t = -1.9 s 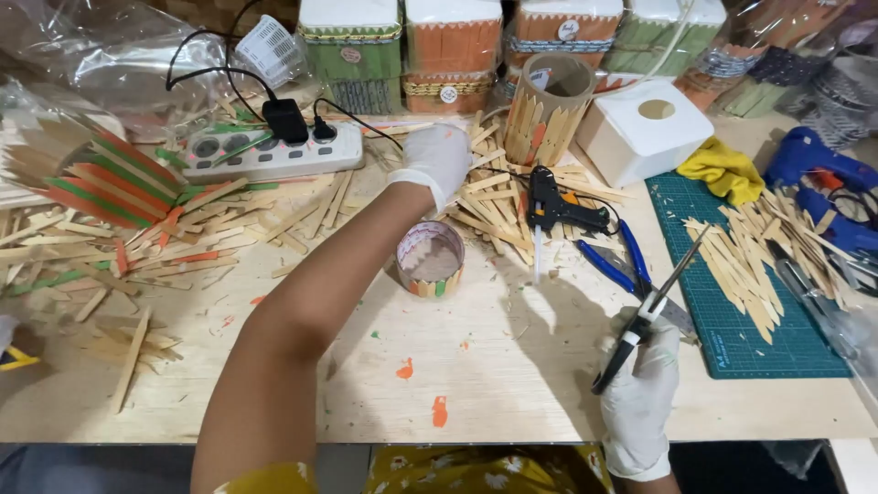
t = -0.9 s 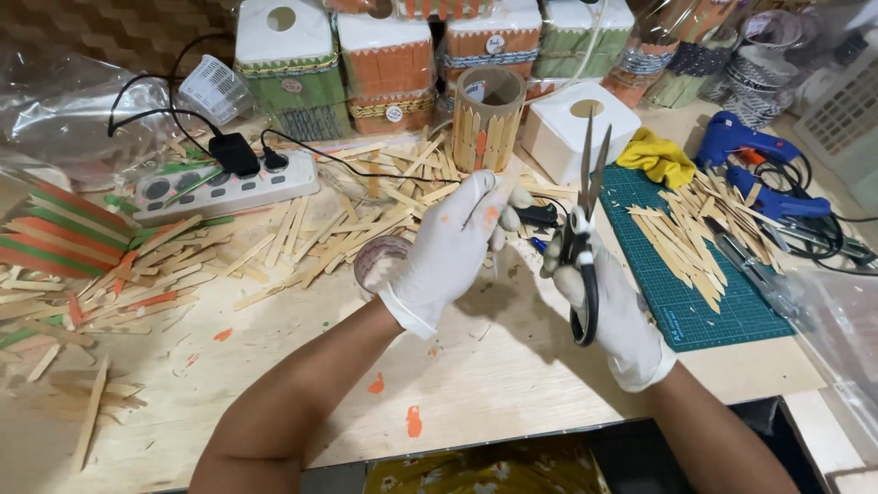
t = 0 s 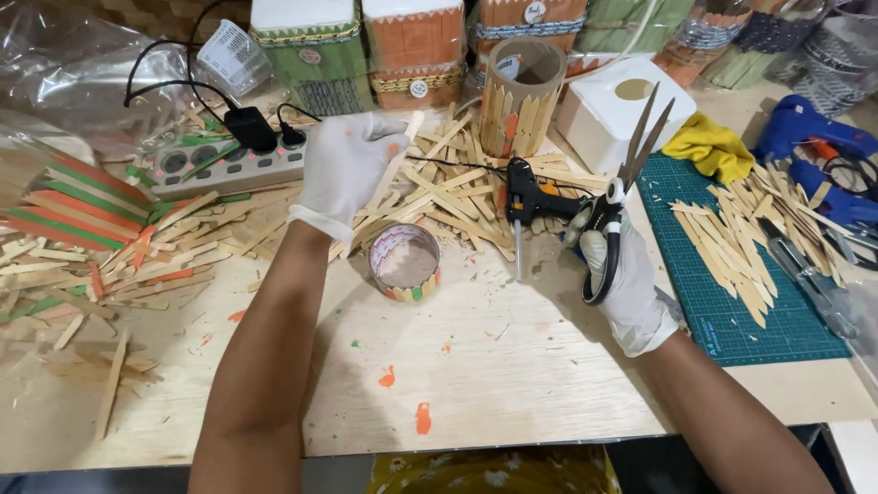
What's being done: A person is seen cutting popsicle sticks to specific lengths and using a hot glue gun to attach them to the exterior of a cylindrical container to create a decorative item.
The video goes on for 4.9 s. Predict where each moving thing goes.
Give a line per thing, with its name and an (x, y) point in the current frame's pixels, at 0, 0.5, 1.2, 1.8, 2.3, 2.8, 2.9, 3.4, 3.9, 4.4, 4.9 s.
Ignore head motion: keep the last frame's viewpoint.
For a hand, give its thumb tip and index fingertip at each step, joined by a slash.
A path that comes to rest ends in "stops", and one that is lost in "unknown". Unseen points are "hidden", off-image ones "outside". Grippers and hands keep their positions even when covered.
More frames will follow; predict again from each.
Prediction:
black and white handled scissors: (613, 200) (600, 221) (589, 220) (586, 223) (590, 222) (570, 226) (572, 229) (578, 226) (584, 227) stops
pale whitish popsicle stick: (395, 162) (403, 167) (413, 175) stops
yellowish popsicle stick: hidden hidden hidden hidden (524, 118) (541, 213) (546, 218) (550, 222) (549, 226) (556, 231) (554, 232)
left hand: (404, 143)/(405, 130) (481, 202)/(477, 213) (475, 225)/(480, 228) (473, 220)/(471, 222) (517, 157)/(504, 113) (548, 213)/(550, 174) (553, 220)/(557, 184) (551, 228)/(554, 190) (563, 236)/(567, 196) (560, 232)/(562, 196) (571, 243)/(570, 207)
right hand: (583, 227)/(577, 223) (570, 250)/(573, 233) (553, 254)/(565, 233) (550, 257)/(559, 238) (558, 254)/(564, 234) (548, 266)/(546, 263) (548, 265)/(541, 262) (552, 269)/(546, 270) (573, 268)/(536, 260) (596, 284)/(538, 237) (583, 282)/(550, 260)

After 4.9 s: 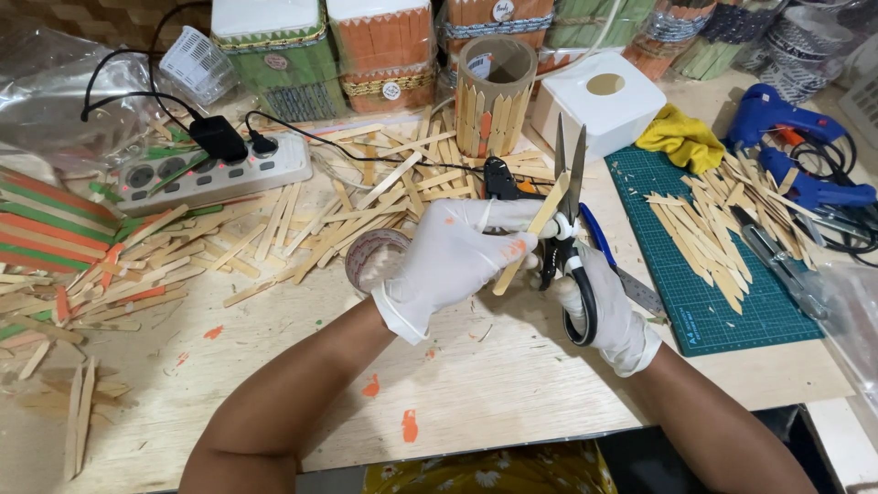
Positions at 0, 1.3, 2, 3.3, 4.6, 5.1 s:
black and white handled scissors: (562, 231) (548, 246) (549, 245) (552, 238) (551, 233) (541, 232)
yellowish popsicle stick: (531, 233) (522, 205) (533, 220) (534, 219) (502, 207) (504, 232)
left hand: (547, 244)/(545, 207) (528, 209)/(527, 204) (537, 237)/(528, 209) (537, 238)/(529, 211) (511, 199)/(512, 188) (513, 220)/(509, 198)
right hand: (562, 282)/(530, 260) (530, 299)/(522, 271) (531, 296)/(522, 274) (513, 281)/(535, 273) (506, 272)/(527, 257) (519, 285)/(537, 284)

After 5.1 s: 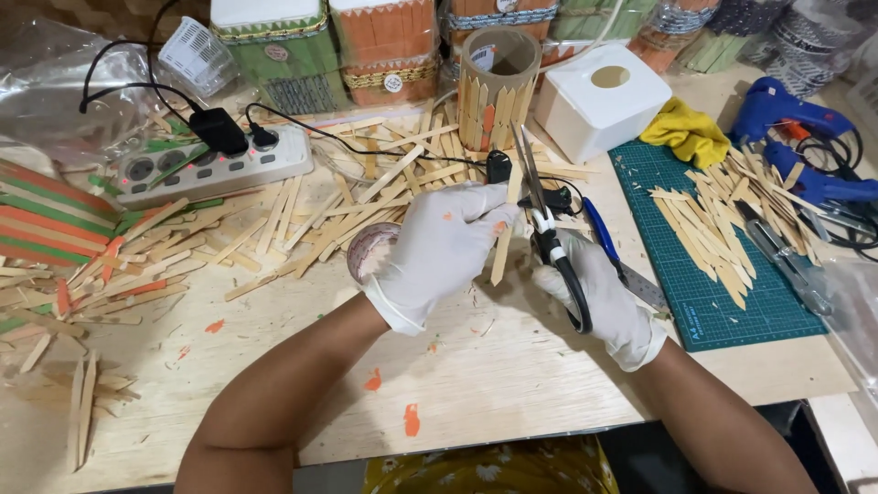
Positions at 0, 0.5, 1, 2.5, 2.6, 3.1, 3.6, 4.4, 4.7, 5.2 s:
black and white handled scissors: (543, 225) (541, 228) (546, 225) (541, 236) (541, 236) (599, 193) (622, 192) (632, 343) (606, 368) (555, 341)
yellowish popsicle stick: (506, 225) (510, 230) (513, 228) (508, 239) (508, 240) (507, 256) (503, 275) (501, 277) (515, 282) (519, 290)
left hand: (515, 213)/(511, 191) (520, 221)/(517, 196) (527, 220)/(526, 194) (529, 215)/(523, 192) (529, 216)/(523, 191) (527, 240)/(534, 231) (530, 252)/(531, 257) (485, 298)/(495, 299) (497, 300)/(512, 290) (503, 309)/(514, 298)
right hand: (521, 278)/(539, 277) (518, 281)/(539, 284) (522, 279)/(541, 281) (520, 276)/(529, 279) (522, 280)/(535, 280) (537, 231)/(550, 236) (544, 240)/(562, 230) (609, 386)/(634, 384) (610, 414)/(585, 354) (554, 392)/(549, 371)

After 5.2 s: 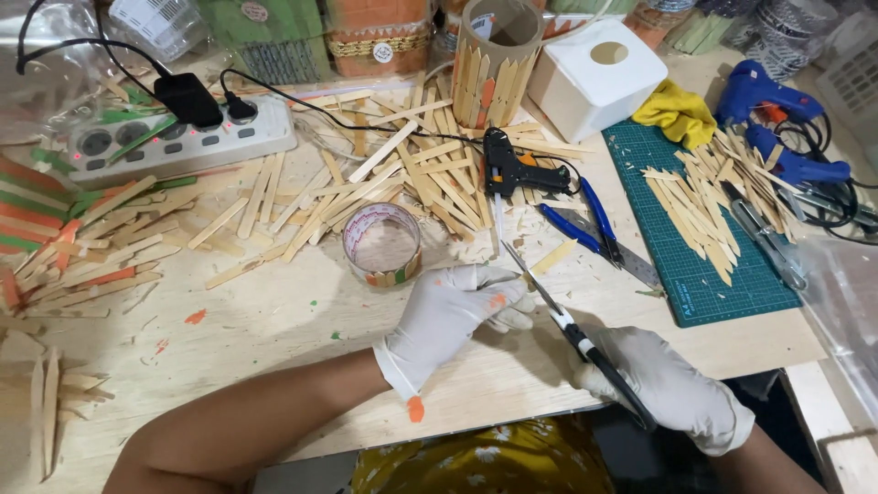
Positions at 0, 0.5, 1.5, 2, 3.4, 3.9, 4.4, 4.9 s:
black and white handled scissors: (565, 322) (568, 317) (571, 320) (557, 320) (559, 337) (557, 330) (553, 336) (539, 335)
yellowish popsicle stick: (532, 272) (540, 269) (548, 274) (543, 273) (547, 296) (527, 307) (524, 292) (518, 290)
left hand: (517, 291)/(526, 280) (514, 304)/(529, 284) (488, 244)/(523, 272) (518, 298)/(528, 286) (532, 320)/(537, 315) (529, 318)/(535, 313) (516, 316)/(517, 294) (517, 310)/(518, 292)
right hand: (567, 373)/(558, 352) (570, 365)/(570, 352) (569, 364)/(589, 366) (554, 369)/(567, 354) (555, 386)/(559, 340) (558, 390)/(549, 325) (537, 384)/(550, 340) (537, 385)/(521, 386)

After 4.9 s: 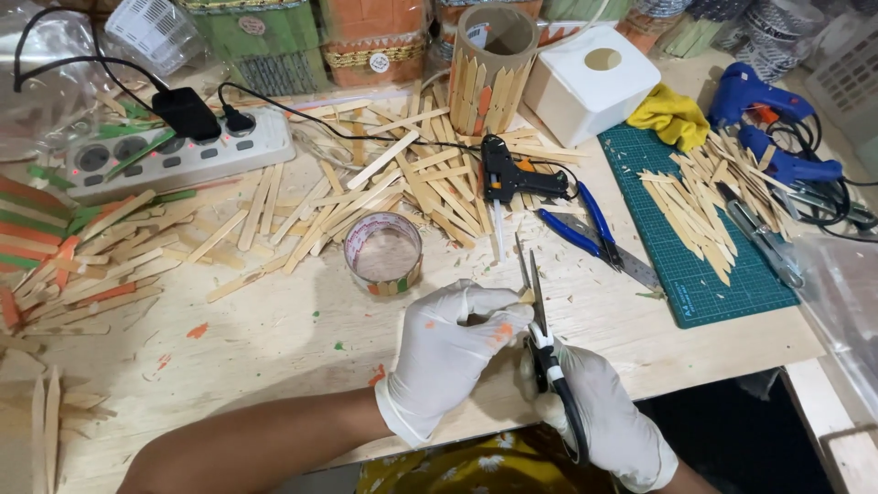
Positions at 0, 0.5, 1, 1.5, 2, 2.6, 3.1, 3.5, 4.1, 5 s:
black and white handled scissors: (543, 343) (545, 343) (541, 339) (569, 329) (540, 349) (542, 349) (542, 348) (544, 344) (622, 306) (723, 286)
yellowish popsicle stick: (521, 299) (523, 301) (522, 301) (491, 299) (511, 309) (522, 310) (522, 308) (522, 306) (546, 334) (636, 292)
left hand: (521, 319)/(521, 301) (524, 319)/(520, 303) (519, 320)/(523, 308) (474, 274)/(524, 303) (516, 322)/(522, 307) (521, 328)/(521, 319) (514, 324)/(523, 319) (516, 320)/(506, 338) (535, 356)/(537, 339) (465, 299)/(498, 264)
right hand: (544, 394)/(526, 394) (550, 399)/(536, 402) (540, 388)/(548, 389) (570, 386)/(550, 386) (531, 394)/(524, 384) (529, 399)/(523, 399) (546, 399)/(527, 384) (525, 387)/(534, 396) (555, 348)/(563, 333) (645, 285)/(657, 291)

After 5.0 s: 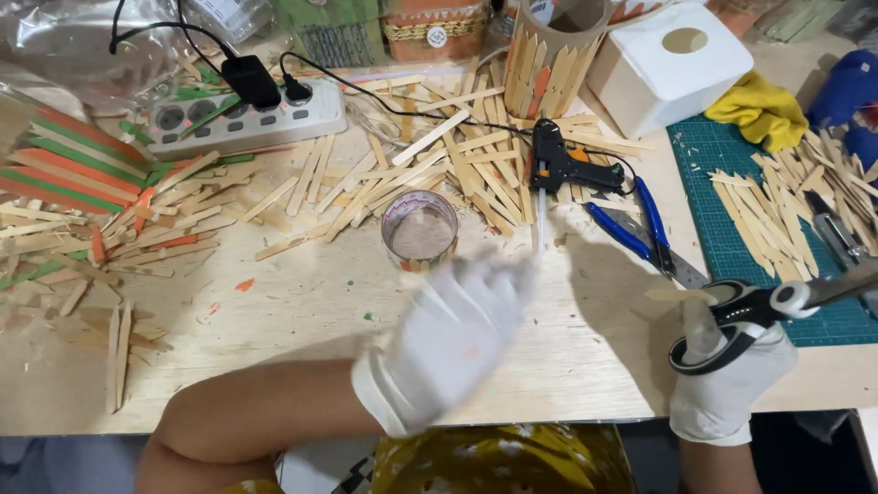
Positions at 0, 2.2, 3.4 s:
black and white handled scissors: (785, 301) (732, 313) outside
yellowish popsicle stick: (680, 295) hidden (746, 317)
short cardboard ring with colored sticks: (420, 231) (434, 270) (426, 252)
left hand: (490, 279)/(528, 247) (442, 293)/(436, 316) (433, 175)/(431, 151)
right hand: (691, 289)/(705, 296) (682, 359)/(694, 365) (769, 333)/(779, 344)

